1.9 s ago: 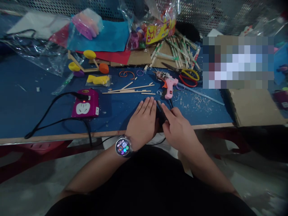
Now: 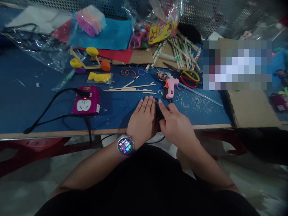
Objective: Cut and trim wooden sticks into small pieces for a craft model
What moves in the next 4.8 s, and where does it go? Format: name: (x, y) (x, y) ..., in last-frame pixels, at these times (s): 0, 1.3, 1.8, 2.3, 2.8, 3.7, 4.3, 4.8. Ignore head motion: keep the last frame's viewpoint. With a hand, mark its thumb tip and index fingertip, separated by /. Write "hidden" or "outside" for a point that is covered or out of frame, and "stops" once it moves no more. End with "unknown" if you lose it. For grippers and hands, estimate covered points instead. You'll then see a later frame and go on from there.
right hand: (164, 118)/(160, 102) (166, 121)/(162, 104) (163, 115)/(159, 98) (168, 122)/(162, 106) (170, 122)/(165, 105) (165, 117)/(161, 101) stops

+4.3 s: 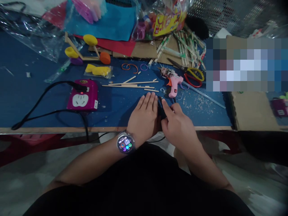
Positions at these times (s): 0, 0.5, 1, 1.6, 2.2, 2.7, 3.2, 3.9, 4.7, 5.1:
red utility knife: (162, 109) (161, 109) (160, 108) (160, 105) (162, 112) (165, 111) (167, 109) (190, 103) (161, 104) (161, 104)
short wooden stick: hidden hidden hidden hidden (159, 98) (160, 99) (160, 98) (158, 100) (163, 64) (149, 62)
left hand: (158, 116)/(157, 97) (158, 114)/(156, 96) (158, 114)/(157, 95) (157, 114)/(156, 95) (159, 113)/(156, 93) (159, 114)/(157, 95) (159, 114)/(157, 96) (152, 100)/(153, 102) (164, 67)/(158, 74) (149, 65)/(150, 76)
right hand: (166, 117)/(162, 101) (166, 117)/(162, 101) (165, 116)/(161, 99) (164, 114)/(160, 96) (168, 121)/(164, 104) (170, 120)/(165, 102) (171, 116)/(166, 99) (192, 109)/(188, 94) (173, 80)/(166, 76) (190, 78)/(186, 65)

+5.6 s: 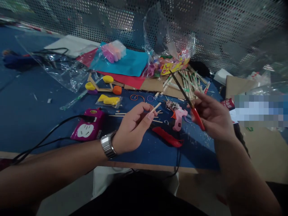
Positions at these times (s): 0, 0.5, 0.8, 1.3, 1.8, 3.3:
red and yellow scissors: (190, 104) (175, 128) (173, 127) (172, 127) (173, 127) (176, 128)
short wooden stick: (154, 109) (156, 113) (155, 113) (156, 113) (156, 112) (160, 116)
left hand: (155, 112)/(156, 117) (156, 116)/(153, 120) (154, 115)/(152, 122) (154, 114)/(153, 123) (155, 114)/(156, 122) (158, 118)/(161, 126)
right hand: (190, 117)/(192, 93) (190, 151)/(167, 122) (187, 150)/(166, 124) (186, 149)/(165, 126) (175, 143)/(164, 121) (178, 143)/(168, 131)

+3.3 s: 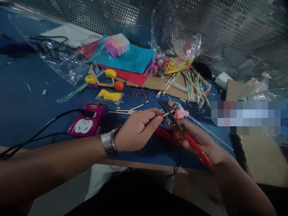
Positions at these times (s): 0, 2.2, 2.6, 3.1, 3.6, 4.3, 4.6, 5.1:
left hand: (163, 116)/(164, 125) (160, 112)/(160, 126) (163, 115)/(162, 127) (163, 115)/(162, 127) (165, 113)/(159, 117) (166, 113)/(159, 119) (164, 114)/(159, 121) (161, 110)/(159, 121)
right hand: (182, 143)/(171, 130) (180, 138)/(174, 116) (179, 142)/(171, 118) (180, 141)/(171, 119) (181, 138)/(172, 118) (176, 139)/(169, 122) (175, 137)/(170, 121) (176, 136)/(171, 120)

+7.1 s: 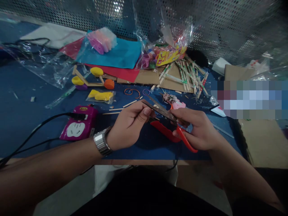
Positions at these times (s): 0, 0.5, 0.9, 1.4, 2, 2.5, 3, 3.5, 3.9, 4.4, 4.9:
left hand: (152, 108)/(154, 118) (151, 108)/(153, 118) (153, 107)/(153, 120) (150, 103)/(150, 120) (149, 104)/(150, 120) (149, 104)/(150, 120) (149, 103)/(149, 120) (149, 104)/(151, 116) (150, 105)/(151, 114) stops

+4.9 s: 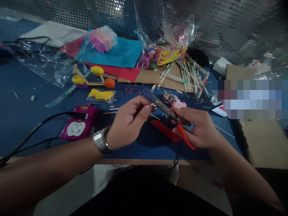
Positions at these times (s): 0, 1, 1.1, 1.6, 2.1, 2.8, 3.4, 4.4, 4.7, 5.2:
red and yellow scissors: (176, 118) (179, 117) (178, 117) (177, 118) (177, 118) (176, 118) (176, 118) (176, 118) (177, 119) (176, 107)
short wooden stick: (152, 105) (152, 104) (152, 103) (152, 105) (152, 105) (151, 104) (151, 105) (151, 105) (150, 105) (147, 101)
right hand: (172, 130)/(167, 111) (175, 126)/(169, 112) (174, 127)/(169, 111) (173, 130)/(168, 113) (174, 130)/(167, 111) (172, 128)/(167, 109) (173, 129)/(167, 111) (173, 128)/(167, 111) (172, 129)/(167, 110) (172, 115)/(173, 101)

